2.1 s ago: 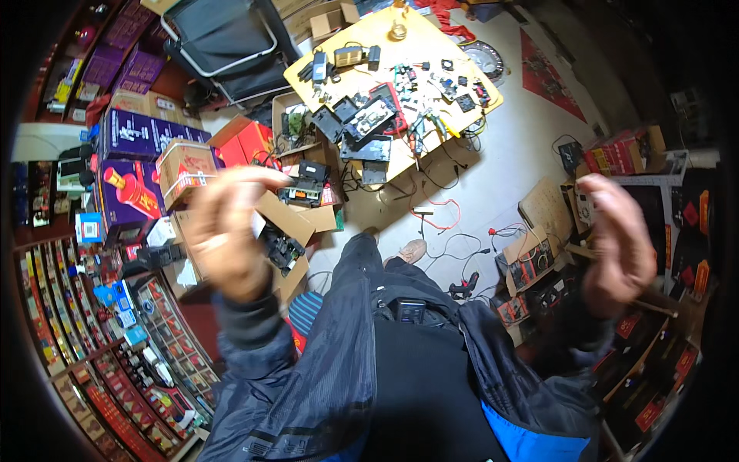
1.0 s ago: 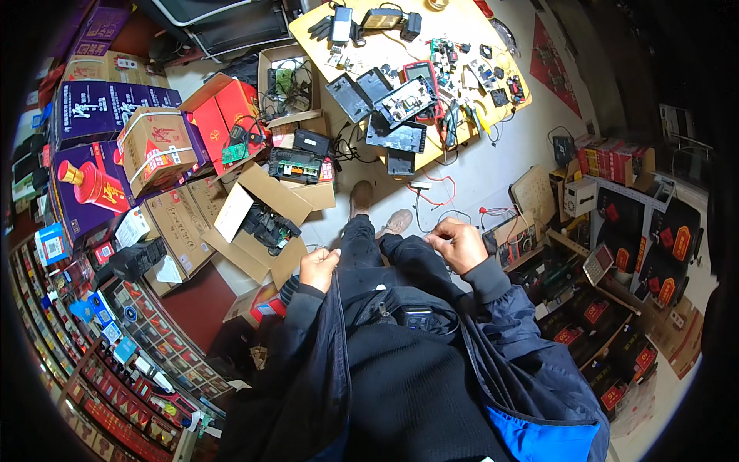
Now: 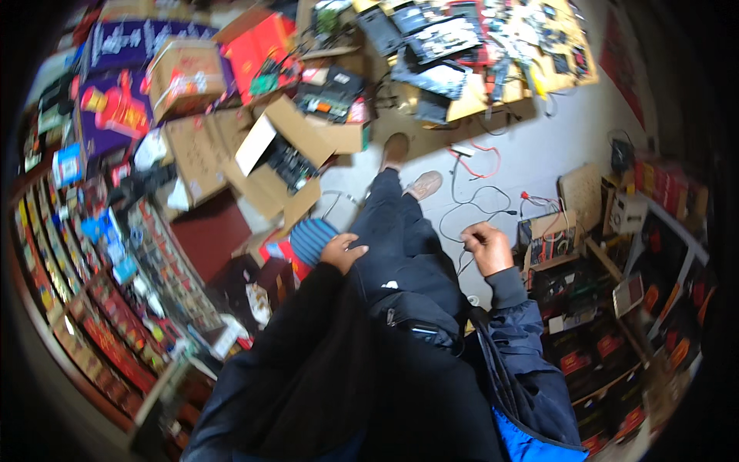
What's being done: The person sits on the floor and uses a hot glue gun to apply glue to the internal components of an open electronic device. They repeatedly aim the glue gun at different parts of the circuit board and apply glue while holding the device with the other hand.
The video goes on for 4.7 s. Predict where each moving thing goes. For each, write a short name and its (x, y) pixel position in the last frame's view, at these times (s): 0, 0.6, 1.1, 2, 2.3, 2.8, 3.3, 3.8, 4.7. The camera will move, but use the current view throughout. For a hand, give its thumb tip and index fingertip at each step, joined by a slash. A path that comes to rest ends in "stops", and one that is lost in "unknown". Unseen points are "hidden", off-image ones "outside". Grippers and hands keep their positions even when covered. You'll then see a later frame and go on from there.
black and red hot glue gun: (485, 242) (485, 242) (485, 242) (485, 242) (485, 242) (484, 243) (483, 240) (482, 237) (548, 227)
stool with blue striped seat: (313, 241) (317, 243) (323, 257) (393, 240) hidden hidden hidden hidden hidden
left hand: (367, 249)/(356, 240) (342, 258)/(333, 254) (324, 248)/(327, 228) (344, 222)/(341, 214) (334, 200)/(331, 193) (323, 148)/(324, 147) (313, 106)/(322, 105) (314, 106)/(319, 103) (360, 120)/(358, 106)
right hand: (467, 237)/(467, 237) (440, 218)/(440, 214) (428, 242)/(429, 239) (448, 216)/(449, 215) (516, 228)/(521, 227) (485, 251)/(481, 251) (469, 232)/(464, 237) (470, 228)/(464, 232) (521, 237)/(530, 229)

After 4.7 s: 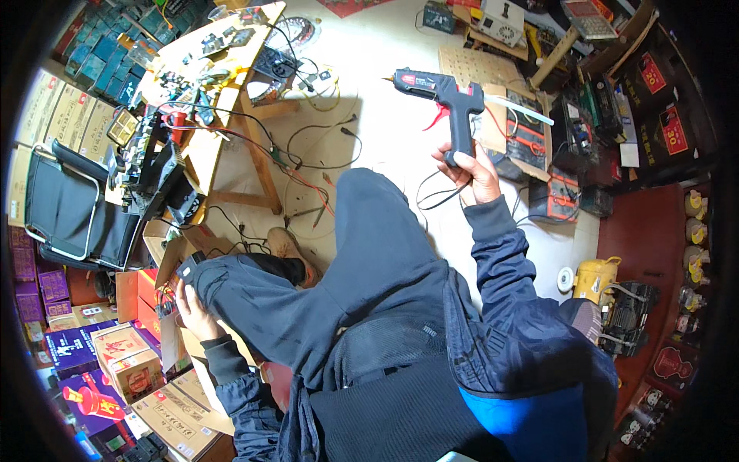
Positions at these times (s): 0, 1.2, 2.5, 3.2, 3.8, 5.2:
black and red hot glue gun: (450, 99) (319, 32) (328, 92) (269, 79) (272, 76) (273, 96)
left hand: (186, 287)/(182, 277) (256, 169)/(259, 154) (212, 159)/(232, 144) (207, 250)/(204, 272) (197, 232)/(199, 250) (124, 160)/(133, 161)
right hand: (459, 156)/(455, 138) (300, 85)/(294, 90) (313, 141)/(314, 154) (259, 126)/(249, 102) (262, 121)/(256, 94) (263, 144)/(254, 121)

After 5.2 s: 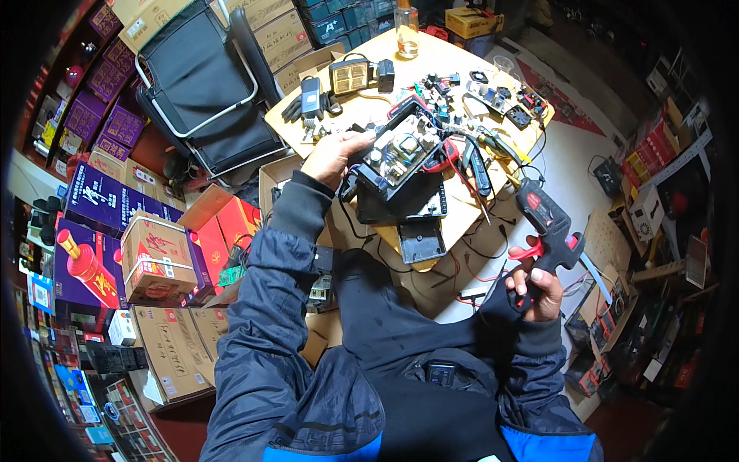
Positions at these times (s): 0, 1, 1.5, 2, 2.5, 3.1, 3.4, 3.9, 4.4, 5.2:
black and red hot glue gun: (551, 233) (560, 254) (548, 258) stops
open black charger case with circuit board: (400, 151) (474, 286) (466, 294) stops
left hand: (370, 135)/(375, 142) (444, 287)/(457, 275) (451, 292)/(463, 273) (455, 295)/(464, 279) unknown
right hand: (538, 276)/(529, 239) (542, 292)/(534, 250) (531, 294)/(524, 257) (527, 291)/(519, 258) stops

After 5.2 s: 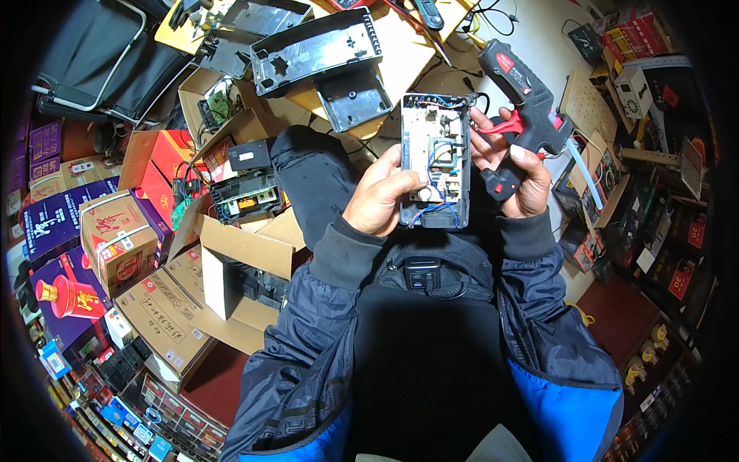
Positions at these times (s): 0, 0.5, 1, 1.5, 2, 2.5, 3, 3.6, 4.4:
black and red hot glue gun: (533, 106) (533, 107) (551, 102) (571, 105) (580, 114) (572, 125) (591, 188) (558, 213) (552, 206)
open black charger case with circuit board: (434, 161) (436, 162) (429, 160) (427, 156) (428, 157) (429, 150) (425, 143) (438, 136) (437, 136)
left hand: (421, 175)/(430, 147) (425, 179)/(427, 144) (419, 175)/(424, 145) (410, 166)/(428, 140) (410, 169)/(425, 139) (416, 165)/(422, 128) (411, 158)/(422, 120) (429, 150)/(432, 119) (431, 147)/(431, 121)
right hand: (517, 152)/(497, 108) (518, 153)/(498, 108) (535, 151)/(518, 107) (555, 161)/(538, 108) (572, 181)/(551, 115) (561, 187)/(539, 132) (579, 253)/(563, 189) (549, 266)/(535, 224) (547, 256)/(532, 216)

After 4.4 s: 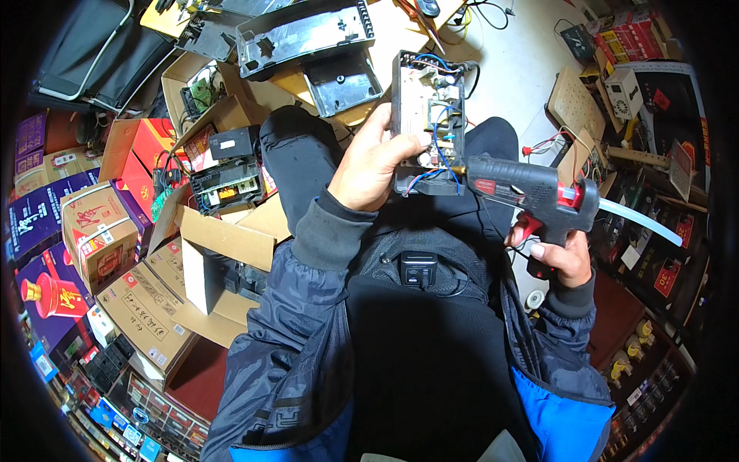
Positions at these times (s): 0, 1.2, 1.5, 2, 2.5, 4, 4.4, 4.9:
black and red hot glue gun: (545, 200) (581, 182) (583, 179) (581, 178) (584, 178) (586, 91) (556, 90) (551, 95)
open black charger case with circuit board: (428, 124) (435, 119) (433, 119) (432, 119) (431, 120) (331, 12) (296, 4) (303, 10)
left hand: (423, 135)/(423, 108) (427, 136)/(428, 106) (426, 136)/(427, 104) (425, 135)/(426, 103) (425, 135)/(425, 105) (296, 33)/(322, 6) (273, 9)/outside (276, 11)/outside
right hand: (540, 250)/(524, 209) (572, 238)/(554, 198) (570, 237)/(556, 189) (570, 237)/(553, 200) (571, 237)/(553, 202) (574, 140)/(551, 82) (545, 141)/(521, 86) (540, 144)/(517, 94)

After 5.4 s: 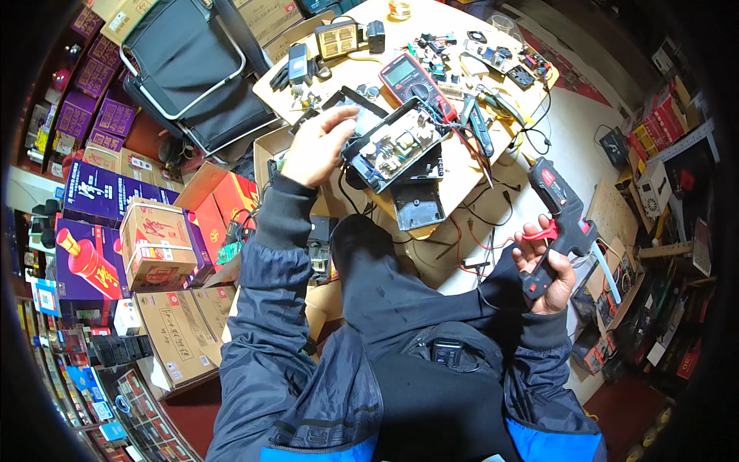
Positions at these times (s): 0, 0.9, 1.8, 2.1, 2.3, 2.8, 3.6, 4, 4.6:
black and red hot glue gun: (565, 213) (555, 143) (558, 166) (561, 168) (560, 168) (560, 168) (558, 169) (553, 168) (551, 179)
left hand: (353, 125)/(358, 113) (371, 258)/(362, 271) (352, 199)/(342, 188) (343, 187)/(342, 187) (335, 176)/(336, 179) (339, 164)/(339, 172) (342, 158)/(349, 162) (344, 157)/(352, 159) (338, 155)/(347, 165)
right hand: (554, 257)/(540, 217) (548, 190)/(526, 144) (555, 201)/(538, 167) (556, 204)/(540, 170) (555, 206)/(540, 171) (555, 207)/(539, 171) (552, 210)/(536, 173) (546, 214)/(529, 175) (539, 219)/(521, 180)

